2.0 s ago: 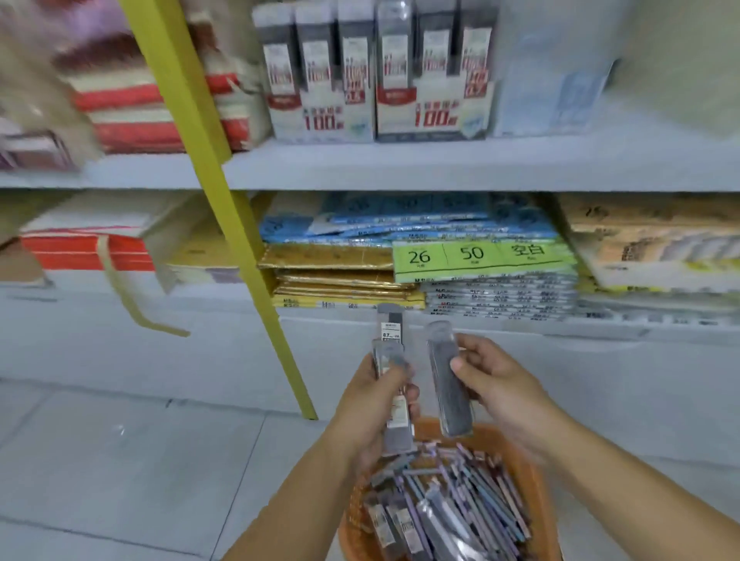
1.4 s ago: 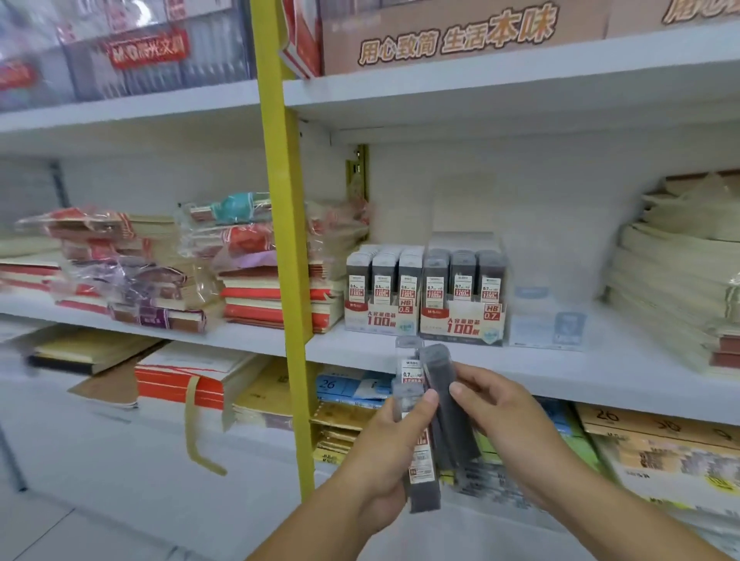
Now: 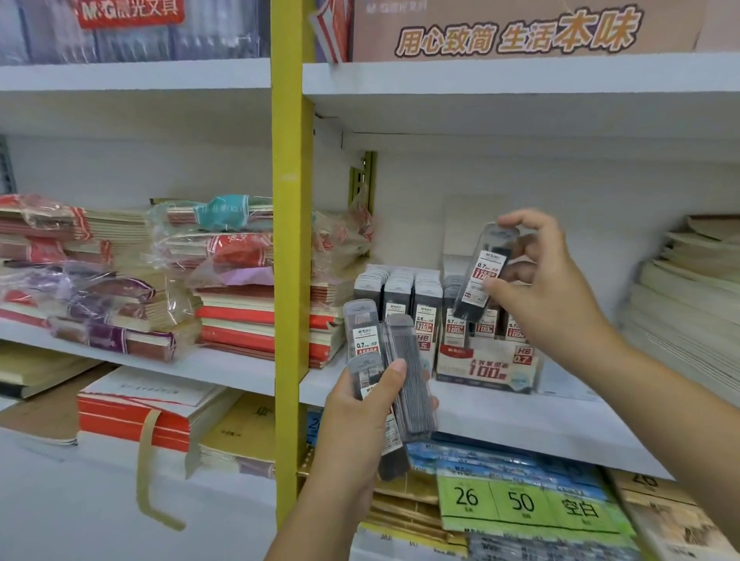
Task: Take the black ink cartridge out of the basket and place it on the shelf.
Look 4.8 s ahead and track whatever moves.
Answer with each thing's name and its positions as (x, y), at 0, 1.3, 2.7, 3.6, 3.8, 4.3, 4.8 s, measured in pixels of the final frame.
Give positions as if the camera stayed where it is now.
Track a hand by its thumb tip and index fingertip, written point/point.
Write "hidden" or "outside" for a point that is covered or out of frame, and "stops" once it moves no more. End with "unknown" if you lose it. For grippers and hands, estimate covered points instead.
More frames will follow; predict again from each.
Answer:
black pencil lead case: (409, 377) (474, 405) hidden hidden hidden hidden hidden
black pencil lead case: hidden (435, 412) (470, 440) (503, 330) (515, 283) (516, 318) (526, 326)
black pencil lead case: (364, 338) (398, 359) (438, 385) (408, 364) (405, 357) (420, 366) (456, 379)
black pencil lead case: (380, 416) (398, 442) (433, 465) (393, 433) (385, 420) (399, 428) (415, 440)
left hand: (403, 365)/(397, 349) (442, 395)/(428, 372) (490, 429)/(472, 406) (419, 373)/(412, 371) (408, 367)/(417, 394) (423, 379)/(426, 379) (447, 388)/(447, 381)
right hand: (481, 278)/(503, 221) (483, 364)/(473, 333) (464, 384)/(463, 362) (523, 313)/(544, 286) (517, 267)/(524, 246) (495, 305)/(496, 272) (468, 357)/(463, 342)

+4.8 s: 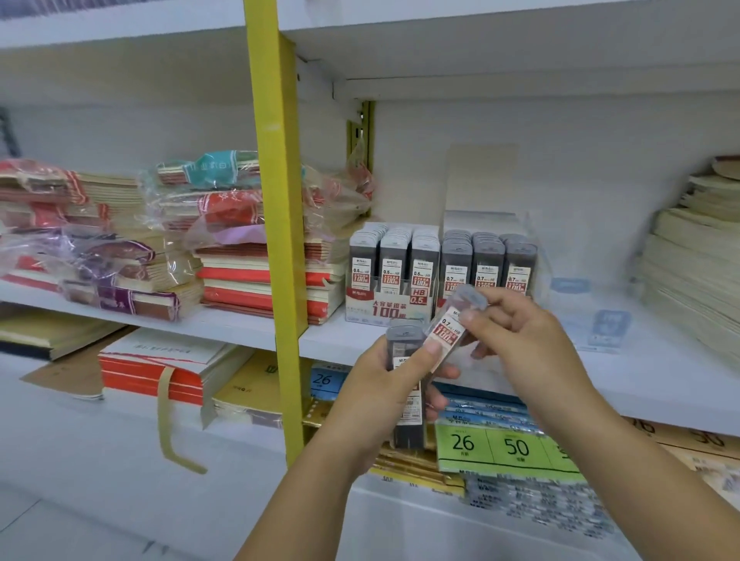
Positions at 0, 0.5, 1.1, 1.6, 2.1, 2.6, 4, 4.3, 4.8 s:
black pencil lead case: (450, 330) (464, 261) (455, 279) (455, 279) (455, 279) (455, 279) hidden hidden hidden
black pencil lead case: (407, 387) (383, 379) (417, 386) (460, 370) (509, 249) (517, 274) hidden hidden hidden
black pencil lead case: hidden hidden (393, 375) (416, 390) (406, 381) (410, 376) (461, 266) (396, 240) (419, 268)
left hand: (438, 337)/(440, 332) (408, 329)/(410, 333) (430, 361)/(435, 342) (456, 385)/(456, 360) (425, 355)/(435, 355) (428, 353)/(442, 348) (398, 330)/(388, 294) (389, 334)/(366, 289) (392, 335)/(369, 291)
right hand: (460, 307)/(455, 292) (468, 232)/(466, 219) (445, 330)/(434, 308) (474, 335)/(472, 314) (519, 225)/(527, 205) (509, 261)/(508, 229) (459, 256)/(475, 214) (396, 228)/(402, 199) (403, 259)/(401, 225)

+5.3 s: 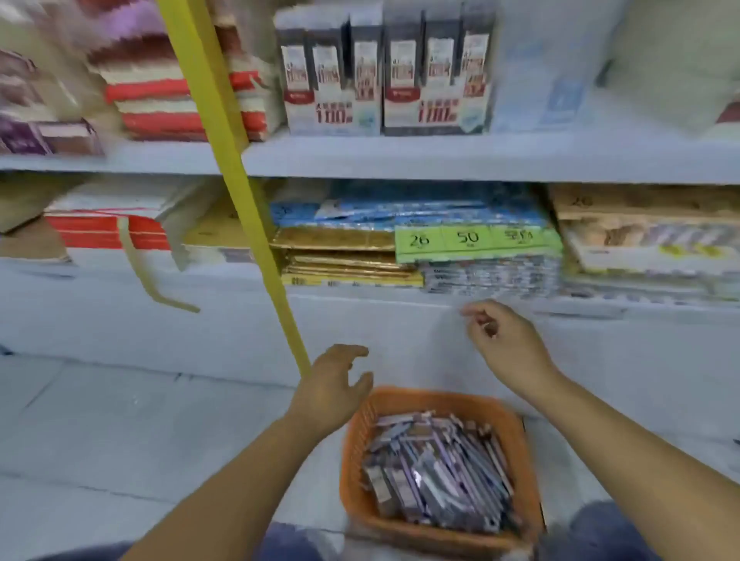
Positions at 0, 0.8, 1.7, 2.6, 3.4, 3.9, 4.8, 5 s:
black pencil lead case: hidden hidden (470, 428) (466, 230) (452, 163) (456, 128) hidden hidden
black pencil lead case: hidden hidden hidden hidden (416, 140) (385, 121) (395, 105) (426, 109)
black pencil lead case: hidden hidden hidden hidden (397, 183) (376, 167) (376, 153) (400, 159)
left hand: (370, 373)/(366, 350) (401, 480)/(376, 453) (397, 455)/(396, 447) (419, 267)/(412, 265) (411, 180)/(410, 168) (386, 157)/(382, 153) (387, 141)/(387, 146) (410, 151)/(411, 167)
right hand: (465, 321)/(457, 314) (428, 503)/(441, 471) (461, 438)/(461, 424) (450, 238)/(445, 207) (456, 130)/(440, 106) (464, 104)/(487, 13) (447, 37)/outside (435, 61)/(422, 24)

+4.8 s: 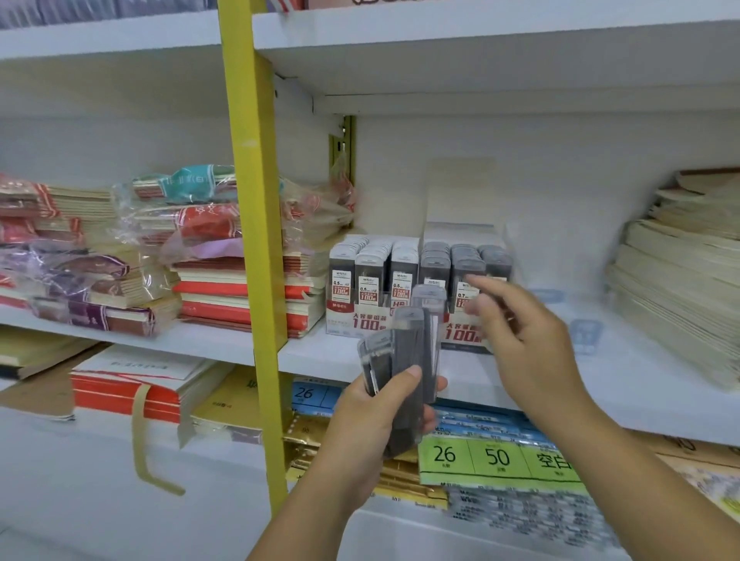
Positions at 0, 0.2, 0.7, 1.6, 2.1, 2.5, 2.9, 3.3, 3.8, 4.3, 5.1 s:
black pencil lead case: (429, 335) (461, 353) (473, 357) (480, 268) (496, 284) (502, 289) (502, 289) hidden hidden hidden hidden
black pencil lead case: (407, 370) (432, 385) (412, 383) (388, 367) (399, 374) (443, 376) (465, 364) (532, 273) (501, 282) (503, 292) (503, 292)
black pencil lead case: hidden hidden hidden hidden (377, 370) (411, 396) (397, 404) (406, 389) (420, 384) (438, 395) (482, 382)
black pencil lead case: hidden hidden hidden hidden hidden hidden hidden hidden hidden (418, 385) (425, 407)
left hand: (420, 365)/(418, 361) (445, 388)/(441, 387) (429, 383)/(438, 379) (400, 367)/(418, 375) (416, 371)/(425, 375) (444, 388)/(450, 382) (446, 410)/(439, 382) (434, 363)/(431, 392) (438, 369)/(451, 374) (458, 387)/(462, 379) (471, 416)/(462, 388)
right hand: (477, 293)/(464, 266) (467, 309)/(457, 286) (487, 320)/(484, 295) (491, 237)/(483, 218) (490, 289)/(474, 258) (458, 342)/(450, 321) (488, 338)/(486, 308) (558, 261)/(577, 230) (505, 262)/(501, 245) (478, 338)/(464, 318) (502, 348)/(494, 321)

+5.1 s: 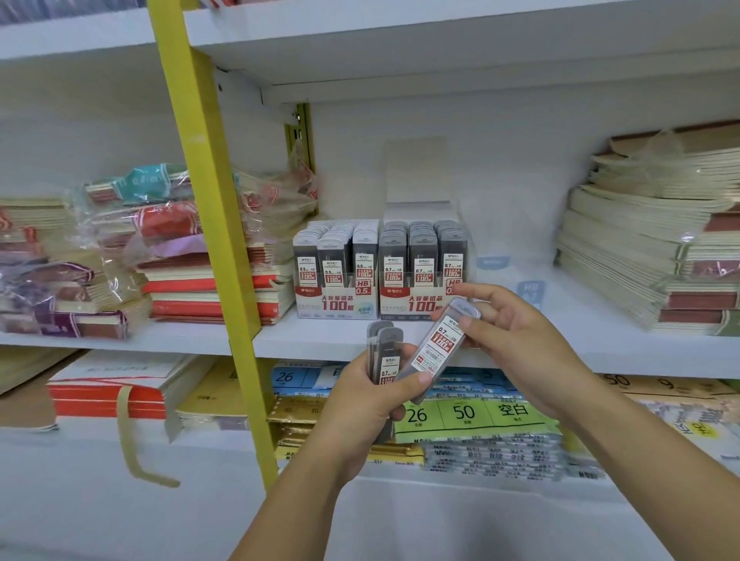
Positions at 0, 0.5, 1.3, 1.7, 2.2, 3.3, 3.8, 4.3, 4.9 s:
black pencil lead case: (439, 345) (477, 215) (454, 268) (454, 268) hidden hidden hidden hidden hidden
black pencil lead case: (388, 372) (378, 358) (399, 377) (434, 354) (483, 243) (449, 269) hidden hidden hidden
black pencil lead case: (376, 359) (363, 340) (381, 356) (397, 375) (386, 366) (414, 357) (476, 232) (456, 248) (457, 268)
left hand: (430, 376)/(421, 352) (394, 324)/(411, 343) (426, 350)/(427, 346) (431, 362)/(433, 345) (395, 335)/(404, 343) (422, 359)/(428, 348) (408, 327)/(396, 285) (421, 341)/(399, 290) (408, 405)/(402, 361)
right hand: (455, 313)/(446, 290) (493, 195)/(498, 168) (421, 321)/(407, 318) (459, 308)/(451, 315) (508, 228)/(520, 210) (423, 324)/(420, 304) (502, 209)/(508, 195) (461, 220)/(457, 208) (497, 334)/(481, 319)

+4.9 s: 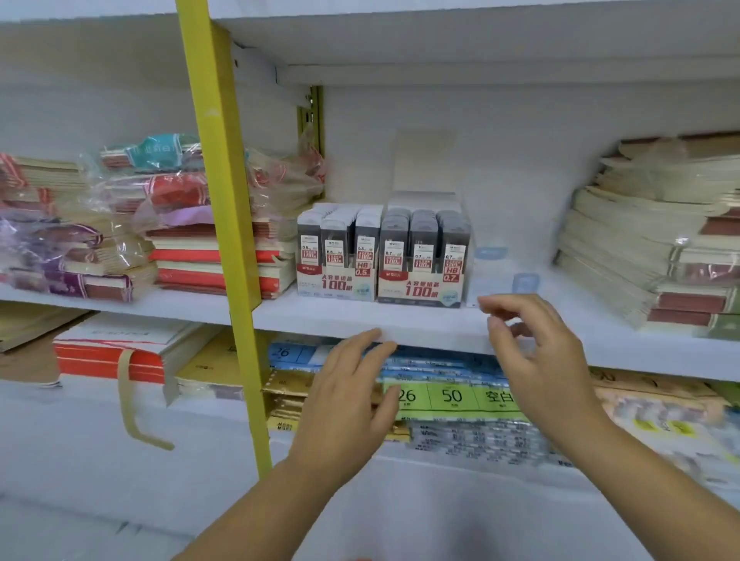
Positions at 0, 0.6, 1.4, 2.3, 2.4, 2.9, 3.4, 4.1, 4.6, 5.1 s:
black pencil lead case: hidden outside outside outside outside outside outside (452, 517) (422, 395) (446, 198)
black pencil lead case: hidden outside outside outside outside outside outside (408, 484) (379, 376) (348, 298)
black pencil lead case: hidden hidden hidden hidden hidden hidden outside (430, 480) (402, 374) (374, 296)
left hand: (398, 384)/(395, 342) outside outside outside outside outside outside (439, 516)/(425, 473) (417, 384)/(405, 356) (381, 301)/(376, 284)
right hand: (488, 321)/(473, 304) outside outside outside outside outside outside (463, 474)/(460, 446) (438, 350)/(432, 332) (471, 179)/(465, 158)

